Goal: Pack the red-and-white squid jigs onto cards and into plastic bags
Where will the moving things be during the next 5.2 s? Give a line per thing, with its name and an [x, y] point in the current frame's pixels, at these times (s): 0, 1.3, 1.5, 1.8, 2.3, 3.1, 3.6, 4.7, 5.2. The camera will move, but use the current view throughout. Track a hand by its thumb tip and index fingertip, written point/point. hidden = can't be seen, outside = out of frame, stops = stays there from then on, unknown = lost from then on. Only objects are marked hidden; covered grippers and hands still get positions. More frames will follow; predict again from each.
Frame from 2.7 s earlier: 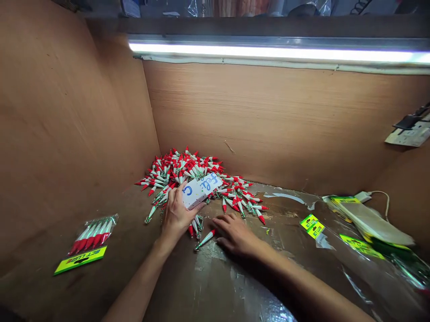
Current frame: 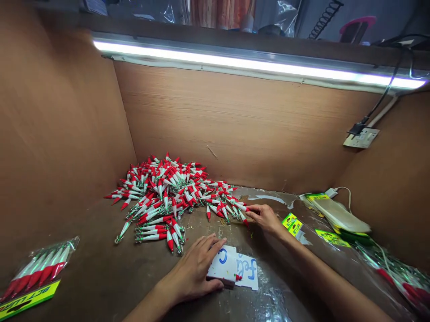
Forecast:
white cardboard sleeve with blue lettering: [232, 267] [233, 265] [233, 264] [232, 264] [225, 262] [230, 263] stops
red-and-white squid jig: [240, 207] [240, 268] [241, 270] [240, 268] [240, 266] [239, 269] stops
red-and-white squid jig: hidden [237, 202] [243, 198] [248, 211] [239, 254] [239, 261] stops
red-and-white squid jig: hidden hidden hidden hidden hidden [251, 197] [234, 185] [239, 254] [238, 253]
right hand: [249, 214]/[245, 212] [247, 207]/[242, 203] [244, 202]/[241, 202] [256, 223]/[250, 221] [240, 259]/[239, 262] [255, 199]/[253, 197] [240, 190]/[236, 185] unknown

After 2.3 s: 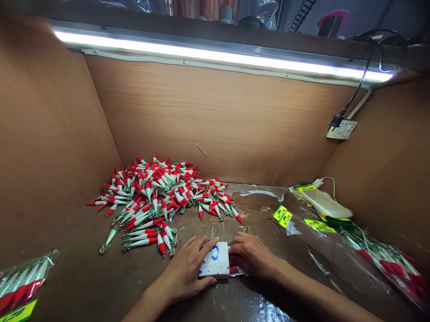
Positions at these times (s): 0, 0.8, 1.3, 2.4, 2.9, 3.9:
red-and-white squid jig: [230, 250] [231, 258] [230, 261] [232, 258] stops
red-and-white squid jig: hidden [242, 194] [223, 183] [231, 251] stops
red-and-white squid jig: hidden hidden hidden hidden [217, 198] [236, 242]
right hand: [232, 255]/[231, 259] [245, 195]/[243, 193] [229, 187]/[226, 182] unknown

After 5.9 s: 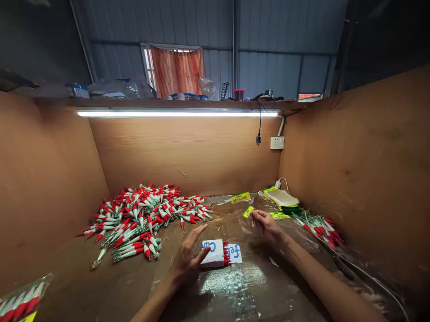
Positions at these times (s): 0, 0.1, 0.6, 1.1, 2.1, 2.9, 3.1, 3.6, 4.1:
white cardboard sleeve with blue lettering: [219, 253] [218, 252] [218, 252] [218, 252] [222, 253] [233, 241] [235, 249] [232, 250] [231, 252]
clear plastic bag with yellow header: [242, 211] [232, 223] [205, 244] [207, 243] [183, 250] [197, 234] [189, 246] [190, 247] [193, 247]
left hand: [208, 245]/[207, 225] [207, 244]/[206, 223] [208, 243]/[208, 252] [184, 227]/[185, 221] [184, 234]/[188, 234] [193, 243]/[200, 231] [201, 254]/[209, 243] [199, 253]/[201, 256] [204, 271]/[210, 249]
right hand: [253, 211]/[251, 216] [244, 223]/[243, 229] [224, 258]/[221, 254] [227, 248]/[227, 255] [227, 269]/[218, 266] [240, 244]/[231, 224] [243, 251]/[231, 233] [244, 254]/[229, 236] [242, 256]/[226, 234]

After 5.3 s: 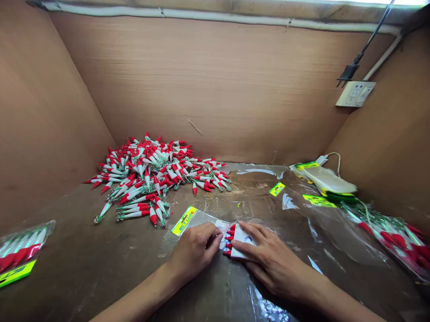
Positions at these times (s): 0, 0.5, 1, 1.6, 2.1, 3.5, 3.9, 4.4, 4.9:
white cardboard sleeve with blue lettering: [241, 241] [238, 244] [263, 239] [251, 245] [250, 243] [240, 252] [241, 250] [238, 247] [247, 256]
clear plastic bag with yellow header: [198, 224] [197, 230] [186, 227] [191, 232] [186, 230] [191, 229] [197, 230] [193, 240] [191, 246]
left hand: [221, 236]/[222, 240] [224, 239]/[229, 242] [216, 229]/[214, 234] [225, 250]/[239, 239] [217, 276]/[219, 223] [223, 251]/[222, 245] [232, 259]/[230, 257] [231, 288]/[232, 233] [250, 278]/[247, 234]
right hand: [253, 262]/[232, 242] [247, 266]/[238, 226] [285, 259]/[258, 221] [264, 265]/[246, 223] [265, 262]/[250, 221] [250, 273]/[241, 226] [248, 271]/[233, 240] [248, 270]/[234, 258] [256, 280]/[255, 237]

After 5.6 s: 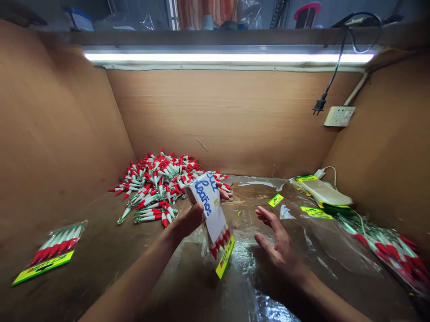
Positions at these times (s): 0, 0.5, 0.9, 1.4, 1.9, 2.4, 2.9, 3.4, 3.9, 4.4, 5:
white cardboard sleeve with blue lettering: [208, 204] [227, 191] [262, 212] [263, 207] stops
clear plastic bag with yellow header: [219, 243] [223, 260] [221, 263] [234, 245] [236, 248] [242, 260] [239, 257] [239, 266] [236, 265] [234, 270] [234, 252]
left hand: [201, 205]/[221, 189] [195, 203]/[227, 204] [202, 199]/[225, 198] [234, 229]/[231, 229] [239, 235]/[236, 231] [244, 246]/[238, 246] [245, 247]/[244, 243] [241, 231]/[243, 239] [236, 224]/[240, 226] [234, 227]/[234, 242] [223, 213]/[230, 212]
right hand: [259, 233]/[259, 209] [233, 180]/[230, 178] [250, 216]/[251, 210] [240, 236]/[238, 236] [250, 223]/[252, 206] [249, 225]/[245, 228] [250, 223]/[247, 227] [246, 230]/[245, 213] [237, 222]/[229, 214] [234, 216]/[233, 221] [318, 179]/[310, 174]

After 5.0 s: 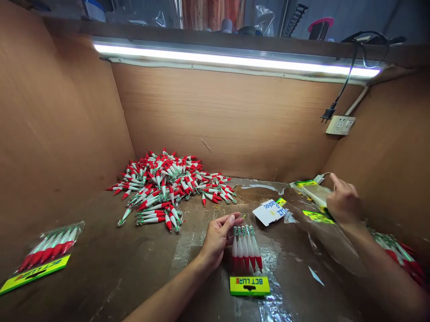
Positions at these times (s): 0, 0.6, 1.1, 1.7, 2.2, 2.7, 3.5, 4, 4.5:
clear plastic bag with yellow header: [247, 257] [251, 281] [251, 282] [246, 286] [246, 289] [252, 290] [249, 291] [259, 290] [76, 221]
left hand: [236, 216]/[240, 215] [248, 237]/[246, 242] [248, 250]/[246, 244] [239, 260]/[248, 250] [239, 257]/[247, 255] [239, 277]/[247, 239] [250, 293]/[245, 240] [260, 257]/[261, 253] [74, 197]/[40, 190]
right hand: [327, 185]/[319, 179] [252, 239]/[251, 244] [252, 244]/[250, 245] [262, 261]/[254, 260] [264, 265]/[252, 262] [265, 268]/[253, 263] [277, 261]/[264, 254] [271, 263]/[257, 249] [272, 234]/[268, 215]

